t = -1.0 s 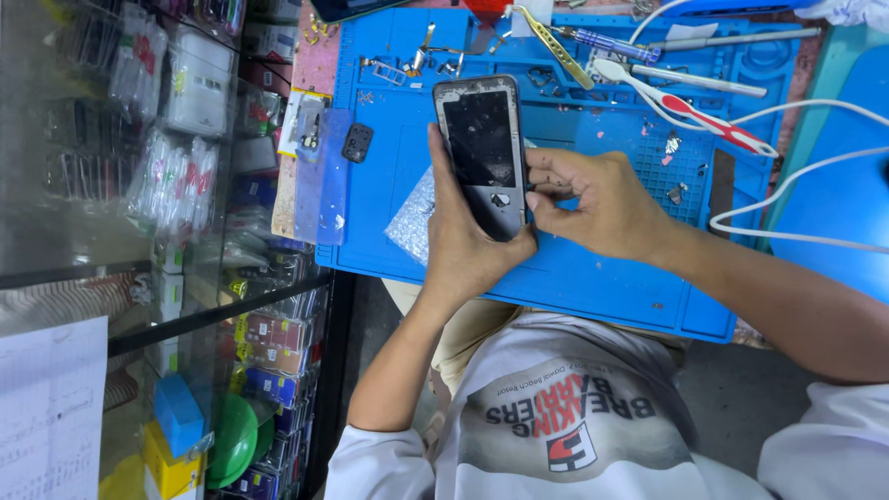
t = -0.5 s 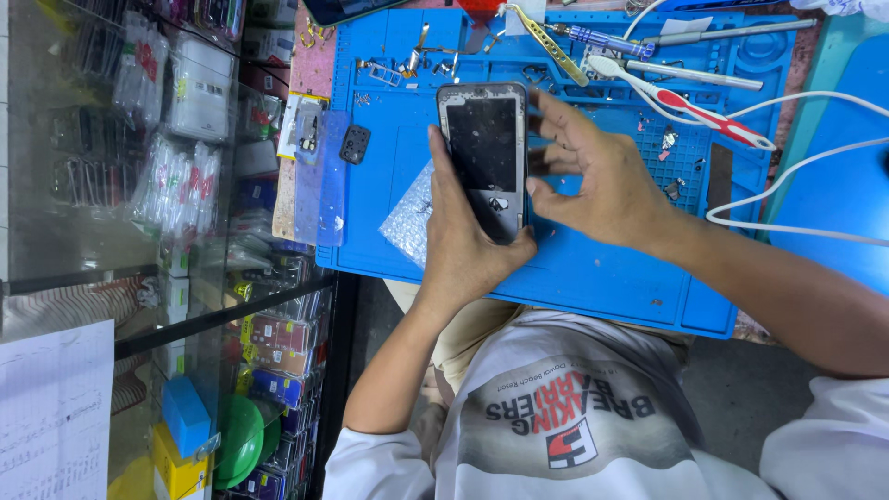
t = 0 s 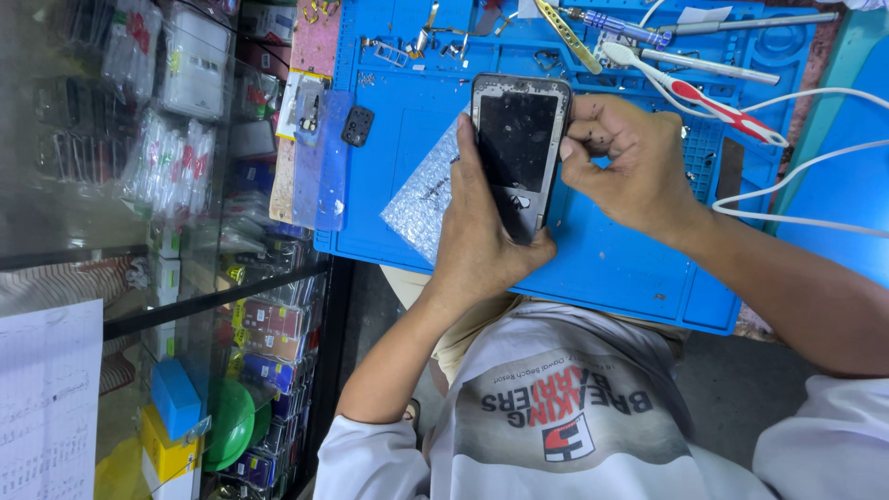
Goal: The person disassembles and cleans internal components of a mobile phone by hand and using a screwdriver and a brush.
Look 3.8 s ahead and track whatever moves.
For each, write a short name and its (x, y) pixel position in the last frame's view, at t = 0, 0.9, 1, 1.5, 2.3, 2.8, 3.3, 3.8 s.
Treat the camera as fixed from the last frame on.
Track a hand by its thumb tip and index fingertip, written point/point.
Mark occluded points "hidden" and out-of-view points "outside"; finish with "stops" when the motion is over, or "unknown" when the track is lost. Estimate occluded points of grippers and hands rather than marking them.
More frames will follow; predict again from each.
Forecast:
smartphone with back cover removed: (514, 158) (534, 156) (532, 155) (529, 153) (492, 190) (492, 189) (485, 169) (512, 165)
left hand: (539, 232)/(445, 117) (533, 246)/(461, 117) (528, 249)/(460, 119) (512, 240)/(468, 108) (412, 212)/(506, 159) (412, 215)/(504, 159) (437, 214)/(483, 152) (505, 225)/(491, 143)
right hand: (562, 144)/(554, 109) (582, 121)/(572, 89) (589, 118)/(575, 92) (595, 116)/(570, 103) (559, 169)/(543, 137) (561, 172)/(544, 138) (515, 225)/(522, 179) (533, 197)/(532, 179)

